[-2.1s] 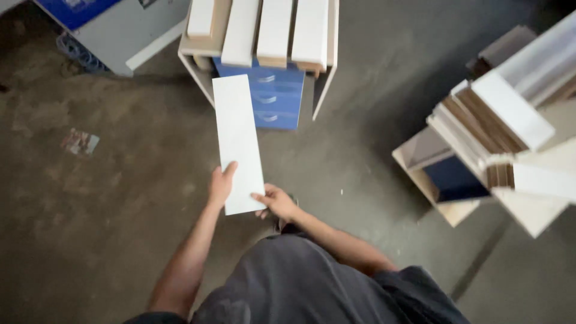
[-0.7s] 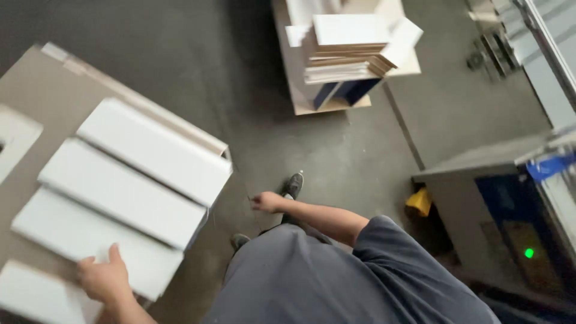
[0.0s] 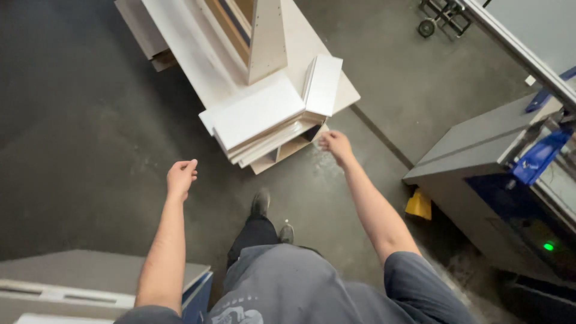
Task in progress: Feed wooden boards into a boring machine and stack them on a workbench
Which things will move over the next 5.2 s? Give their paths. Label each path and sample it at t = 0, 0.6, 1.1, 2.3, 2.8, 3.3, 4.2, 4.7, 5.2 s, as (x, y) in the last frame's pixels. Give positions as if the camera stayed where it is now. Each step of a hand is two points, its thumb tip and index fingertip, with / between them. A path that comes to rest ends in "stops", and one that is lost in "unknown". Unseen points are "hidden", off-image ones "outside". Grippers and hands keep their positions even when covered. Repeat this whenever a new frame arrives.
long white board: (236, 99) (250, 120) (238, 108) (494, 228) (494, 202) (489, 190) (510, 170) stops
left hand: (195, 160)/(191, 163) (213, 103)/(207, 109) (203, 61)/(189, 66) (485, 235)/(476, 226) (533, 215)/(507, 212) (536, 203)/(511, 203) (551, 210)/(561, 187) (540, 202)/(552, 181) (535, 206)/(553, 182)
right hand: (322, 134)/(321, 134) (289, 74)/(294, 71) (291, 54)/(295, 57) outside (559, 205)/(563, 206) outside outside (571, 176)/(573, 169) outside

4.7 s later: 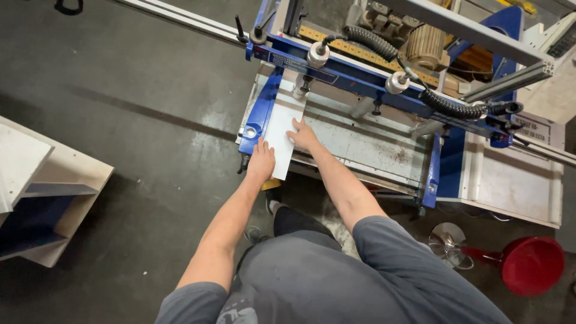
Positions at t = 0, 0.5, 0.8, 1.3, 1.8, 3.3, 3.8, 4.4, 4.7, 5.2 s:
long white board: (284, 126) (287, 125) (287, 126) (286, 126) (285, 126) (291, 131) (287, 183) (280, 195) (292, 176) (286, 149)
left hand: (273, 176)/(272, 148) (272, 181)/(274, 147) (273, 181)/(274, 148) (273, 181)/(274, 148) (272, 181)/(273, 148) (281, 162)/(271, 163) (266, 230)/(256, 220) (255, 247)/(251, 239) (272, 225)/(267, 218) (264, 189)/(259, 187)
right hand: (287, 132)/(294, 119) (284, 135)/(295, 119) (284, 136)/(295, 120) (284, 136)/(295, 120) (283, 137)/(294, 120) (311, 148)/(310, 133) (304, 187)/(293, 180) (286, 204)/(285, 194) (294, 174)/(294, 170) (298, 150)/(306, 140)

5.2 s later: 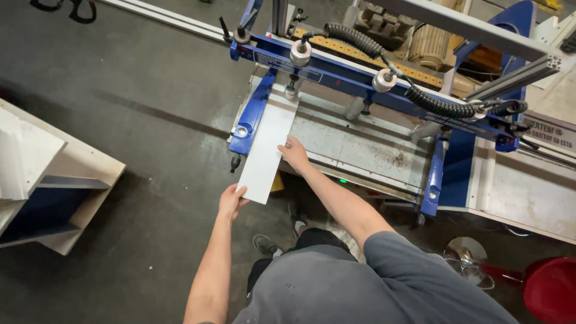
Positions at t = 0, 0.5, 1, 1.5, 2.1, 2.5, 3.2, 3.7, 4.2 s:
long white board: (269, 146) (275, 124) (275, 124) (274, 122) (274, 121) (273, 122) (274, 122) (277, 122) (280, 123)
left hand: (247, 186)/(243, 184) (257, 180)/(258, 148) (258, 146)/(263, 137) (255, 151)/(261, 136) (255, 149)/(261, 136) (255, 161)/(261, 137) (256, 156)/(261, 137) (257, 168)/(264, 138) (258, 160)/(263, 143)
right hand: (277, 146)/(289, 137) (277, 124)/(289, 116) (272, 128)/(286, 113) (273, 132)/(285, 113) (273, 133)/(284, 113) (272, 132)/(284, 113) (272, 131)/(284, 113) (276, 133)/(286, 113) (281, 134)/(291, 112)

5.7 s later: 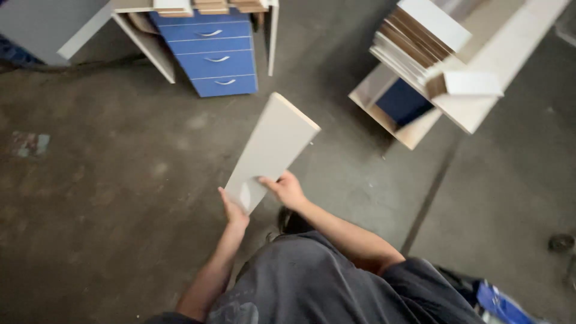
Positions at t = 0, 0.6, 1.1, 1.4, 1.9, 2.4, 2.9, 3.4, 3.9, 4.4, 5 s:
long white board: (270, 153) (176, 19) outside outside outside outside hidden hidden hidden hidden hidden
short white board: (472, 84) (472, 84) (472, 84) (472, 84) (472, 84) (472, 84) (472, 84) (472, 84) (472, 84) (483, 76) (557, 46)
left hand: (219, 177)/(234, 181) (177, 53)/(174, 65) outside outside outside outside (320, 19)/(339, 10) (410, 25)/(412, 30) (470, 23)/(471, 21) (479, 29)/(475, 24) (569, 39)/(552, 47)
right hand: (260, 179)/(263, 173) (177, 23)/(190, 31) outside outside (171, 3)/outside outside (343, 7)/outside (387, 64)/(395, 70) (470, 70)/(463, 84) (479, 78)/(474, 86) (550, 49)/(552, 55)

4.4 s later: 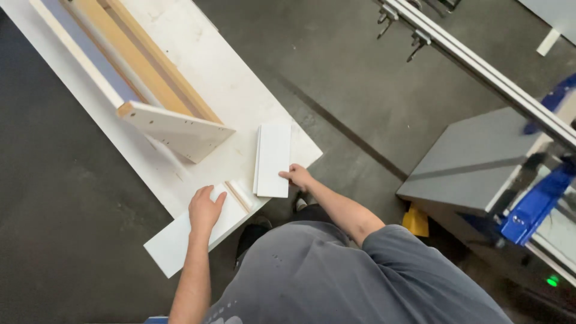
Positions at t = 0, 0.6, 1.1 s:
short white board: (274, 160) (293, 157) (346, 264)
left hand: (225, 193)/(213, 187) (287, 143)/(288, 151) (359, 235)/(350, 242)
right hand: (279, 172)/(285, 173) (305, 186)/(312, 180) (403, 309)/(412, 303)

